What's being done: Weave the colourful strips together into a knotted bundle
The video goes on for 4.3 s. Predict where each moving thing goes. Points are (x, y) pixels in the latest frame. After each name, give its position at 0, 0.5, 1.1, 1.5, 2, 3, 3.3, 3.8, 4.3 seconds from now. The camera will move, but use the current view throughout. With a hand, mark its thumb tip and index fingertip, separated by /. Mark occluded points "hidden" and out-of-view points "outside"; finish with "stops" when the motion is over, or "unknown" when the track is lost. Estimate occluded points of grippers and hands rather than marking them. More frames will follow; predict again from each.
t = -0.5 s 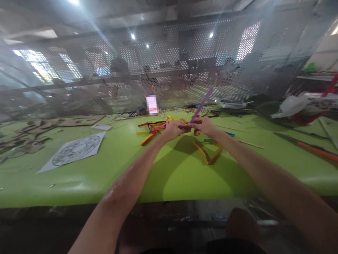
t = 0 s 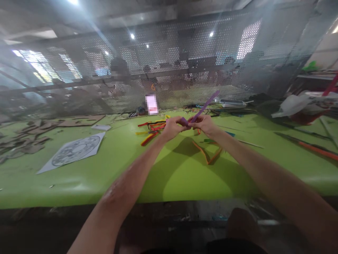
purple strip: (195, 118) (194, 116) (192, 119) (192, 119) (193, 120) (187, 122) (188, 122) (189, 121) (187, 119)
left hand: (191, 128)/(188, 126) (191, 125)/(189, 124) (189, 127)/(188, 124) (189, 128)/(188, 126) (190, 125)/(188, 122) (187, 122)/(183, 120) (187, 123)/(183, 120) (188, 124)/(185, 122) (186, 118)/(181, 116)
right hand: (187, 125)/(189, 122) (188, 123)/(189, 121) (189, 119)/(191, 119) (187, 121)/(190, 119) (187, 121)/(192, 121) (192, 116)/(192, 116) (197, 115)/(193, 114) (191, 115)/(191, 121) (186, 117)/(186, 124)

